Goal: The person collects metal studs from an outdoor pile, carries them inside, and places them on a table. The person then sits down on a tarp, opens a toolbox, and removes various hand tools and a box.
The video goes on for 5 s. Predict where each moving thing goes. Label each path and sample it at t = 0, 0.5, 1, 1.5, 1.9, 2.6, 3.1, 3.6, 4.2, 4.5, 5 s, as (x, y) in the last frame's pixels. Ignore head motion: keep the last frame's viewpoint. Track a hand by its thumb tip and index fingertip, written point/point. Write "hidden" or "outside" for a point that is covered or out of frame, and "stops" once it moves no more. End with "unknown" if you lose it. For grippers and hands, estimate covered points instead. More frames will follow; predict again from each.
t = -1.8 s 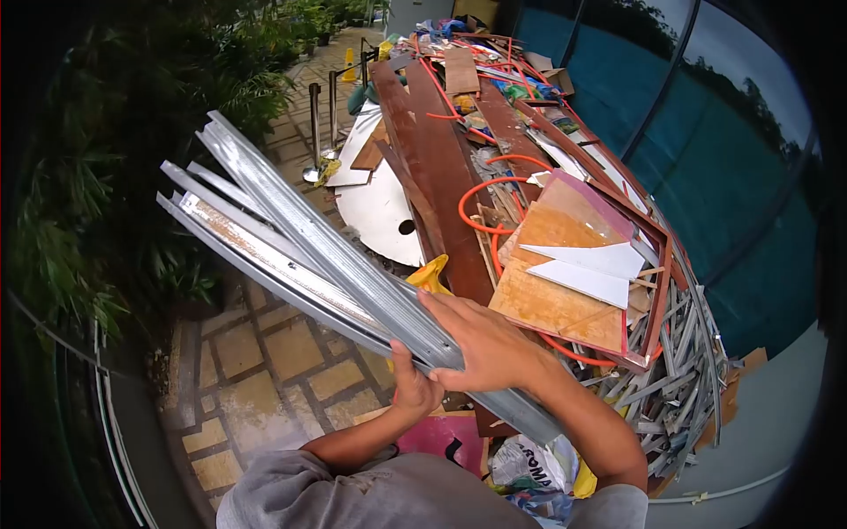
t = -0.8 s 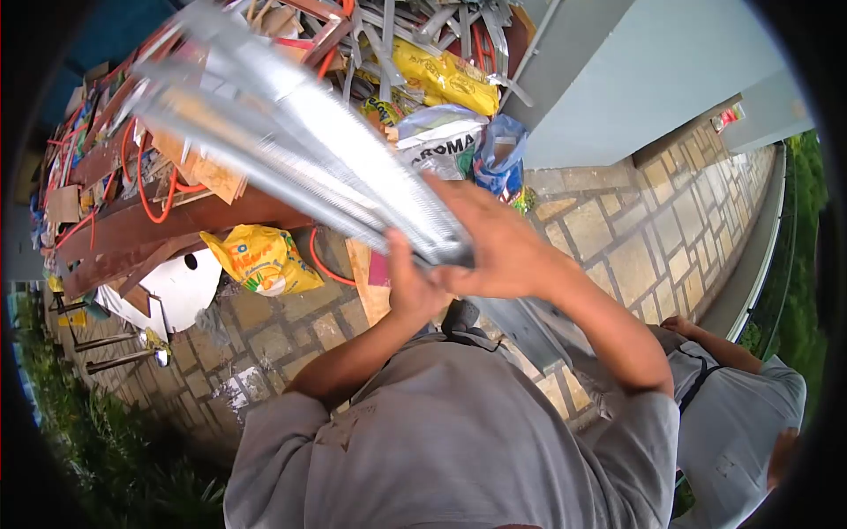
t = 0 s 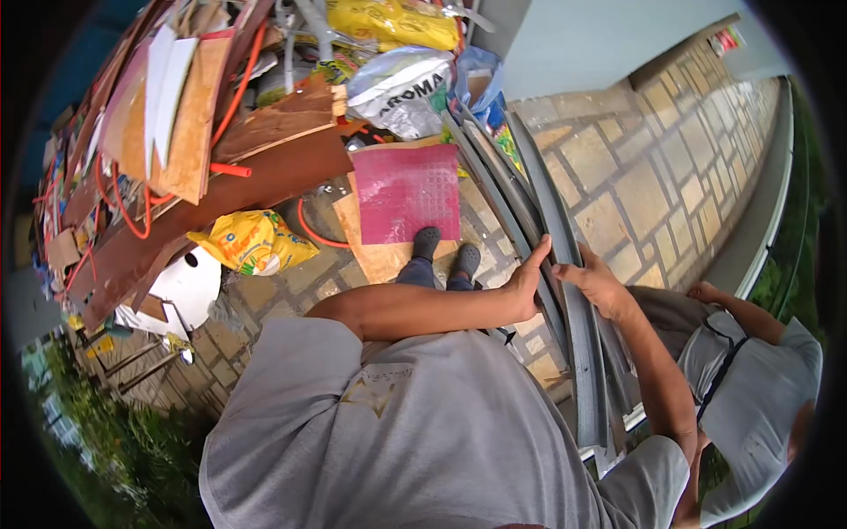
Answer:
bundle of silver metal studs: (556, 264) (614, 264) (689, 235) (753, 171) (776, 133) hidden hidden hidden hidden hidden hidden
left hand: (547, 234)/(564, 253) (608, 249)/(612, 268) (689, 225)/(684, 243) (749, 171)/(745, 186) (772, 133)/(768, 141) unknown
right hand: (556, 270)/(559, 246) (611, 288)/(626, 258) (697, 249)/(692, 240) (756, 183)/(756, 180) (777, 141)/(781, 141) (770, 77)/(768, 71) unknown

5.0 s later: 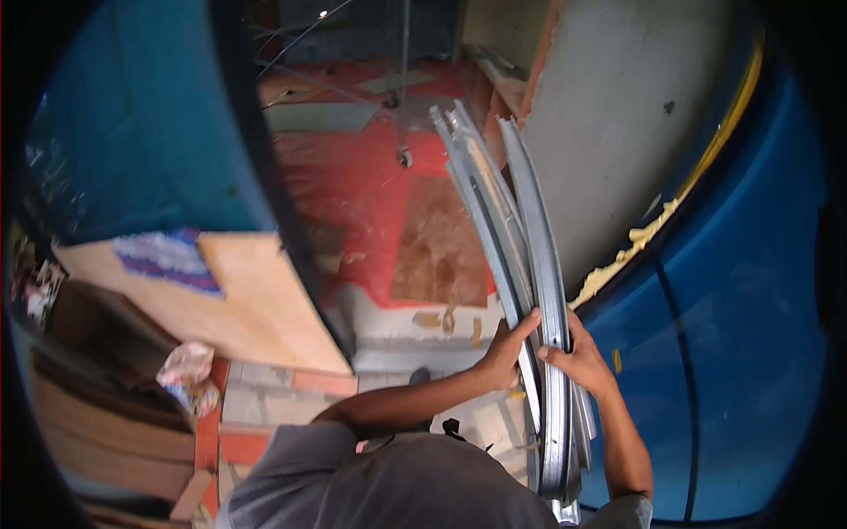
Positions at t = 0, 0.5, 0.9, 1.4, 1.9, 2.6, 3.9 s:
bundle of silver metal studs: (536, 294) (523, 144) (507, 78) (484, 38) (472, 31) (450, 17) (380, 6)
left hand: (540, 312)/(548, 314) (523, 147)/(530, 156) (511, 79)/(516, 89) (487, 39)/(493, 45) (470, 31)/(474, 36) (451, 16)/(454, 20) (384, 7)/(383, 9)
right hand: (545, 351)/(554, 306) (529, 159)/(533, 149) (518, 89)/(518, 85) (492, 43)/(492, 41) (473, 31)/(475, 32) (455, 19)/(454, 18) (391, 6)/(384, 6)

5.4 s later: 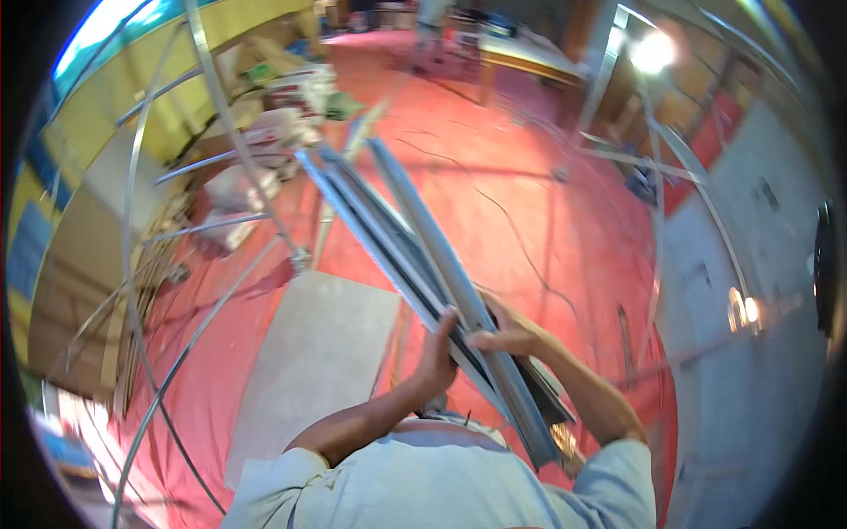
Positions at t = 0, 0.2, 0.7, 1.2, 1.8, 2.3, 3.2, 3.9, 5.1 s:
bundle of silver metal studs: (447, 298) (429, 240) (375, 124) (367, 70) (369, 41) (387, 28) (418, 8) (462, 15) (493, 31)
left hand: (453, 315)/(461, 305) (436, 239)/(443, 242) (380, 128)/(391, 136) (365, 72)/(374, 78) (362, 41)/(369, 46) (384, 28)/(390, 31) (417, 6)/(421, 9) (459, 13)/(461, 17) (492, 27)/(494, 32)
right hand: (470, 345)/(462, 294) (456, 265)/(448, 234) (386, 128)/(387, 125) (375, 68)/(370, 66) (371, 39)/(367, 37) (391, 28)/(390, 27) (418, 7)/(423, 3) (452, 14)/(462, 16) (487, 29)/(492, 33)

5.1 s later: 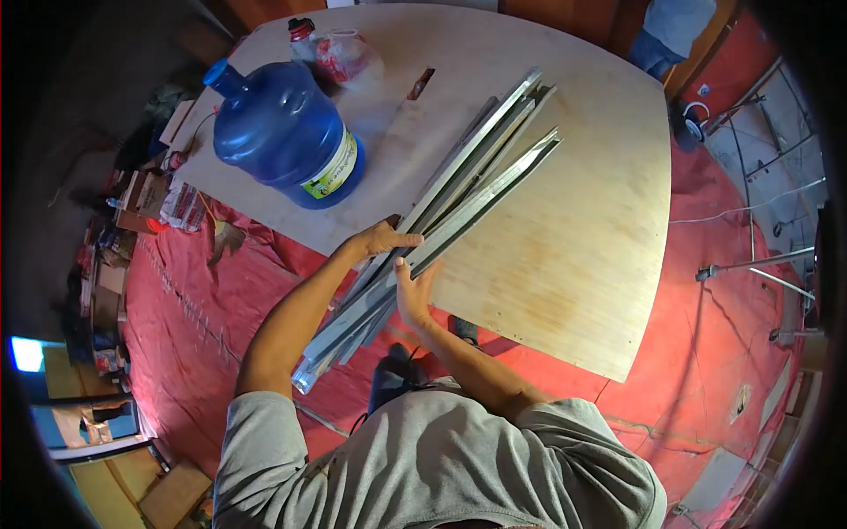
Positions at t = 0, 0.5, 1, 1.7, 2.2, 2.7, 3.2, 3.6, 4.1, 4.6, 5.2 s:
bundle of silver metal studs: (426, 231) (424, 209) (415, 230) (417, 219) (175, 224) (157, 222) (180, 159) (207, 133) (200, 138) (216, 136) (217, 133)
red corded power drill: hidden hidden (178, 161) (178, 161) (178, 161) (178, 161) (178, 161) (178, 161) (178, 161) (183, 159) (112, 177)
left hand: (424, 242)/(423, 230) (413, 216)/(413, 194) (421, 232)/(405, 210) (404, 238)/(404, 215) (143, 272)/(159, 230) (142, 231)/(153, 225) (170, 156)/(180, 159) (202, 123)/(213, 126) (192, 128)/(200, 125) (180, 166)/(184, 152) (107, 159)/(109, 159)
right hand: (401, 260)/(432, 244) (391, 224)/(424, 218) (420, 237)/(416, 230) (416, 250)/(419, 232) (189, 271)/(202, 245) (148, 235)/(154, 223) (175, 160)/(186, 156) (201, 126)/(213, 123) (203, 125)/(212, 125) (213, 129)/(228, 131) (193, 138)/(199, 130)

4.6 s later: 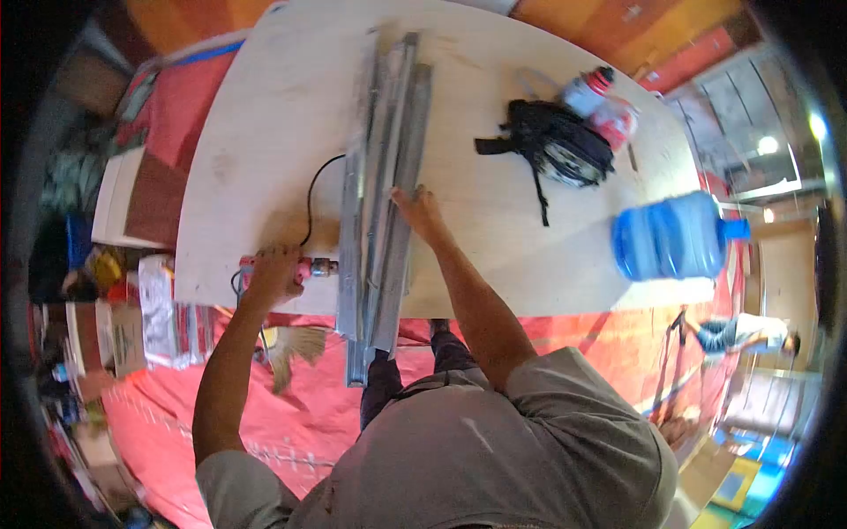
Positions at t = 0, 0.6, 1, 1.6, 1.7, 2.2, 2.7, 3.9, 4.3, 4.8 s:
red corded power drill: (285, 270) (133, 428) (157, 514) outside outside hidden hidden (732, 341) (711, 294) (683, 265)
single silver metal stud: hidden (277, 247) (282, 307) (286, 315) (276, 330) (330, 229) (384, 250) hidden hidden hidden
left hand: (296, 289)/(293, 254) (85, 400)/(89, 394) outside outside/(203, 527) (199, 526)/(203, 523) (194, 502)/(199, 498) (206, 439)/(219, 435) (741, 323)/(738, 320) (719, 281)/(715, 280) (691, 255)/(684, 247)
right hand: (393, 192)/(416, 192) (398, 222)/(408, 200) (275, 339)/(266, 289) (292, 284)/(287, 272) (288, 287)/(287, 277) (373, 150)/(366, 147) (355, 210)/(346, 186) (641, 419)/(639, 421) (731, 360)/(729, 358) (701, 264)/(702, 258)

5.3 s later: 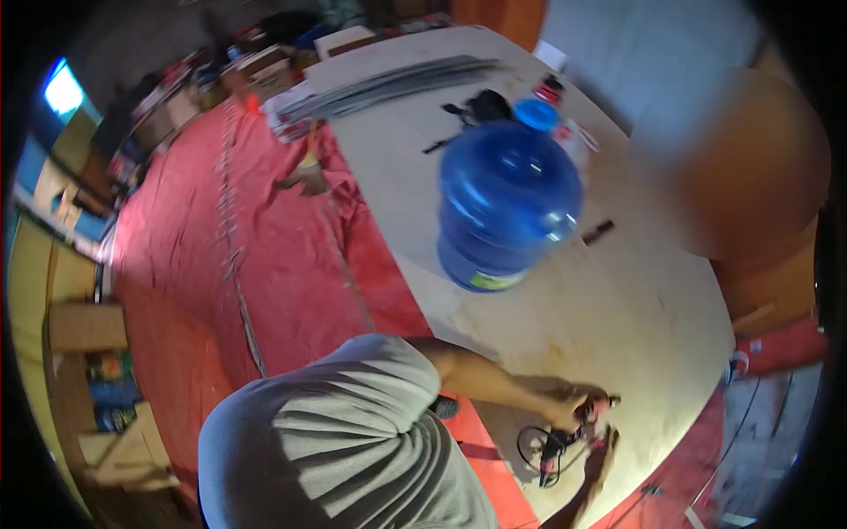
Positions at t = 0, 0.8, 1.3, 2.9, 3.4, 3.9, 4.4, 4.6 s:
left hand: (557, 440)/(566, 420) (201, 234)/(217, 233) (195, 302)/(196, 308) (138, 209)/(139, 215) (124, 171)/(126, 174) (116, 166)/(118, 167) stops
right hand: (605, 442)/(613, 427) (276, 232)/(282, 230) (227, 171)/(231, 172) (170, 141)/(171, 142) (168, 139)/(171, 139) (128, 153)/(130, 155) (122, 146)/(123, 147) (126, 146)/(128, 146)

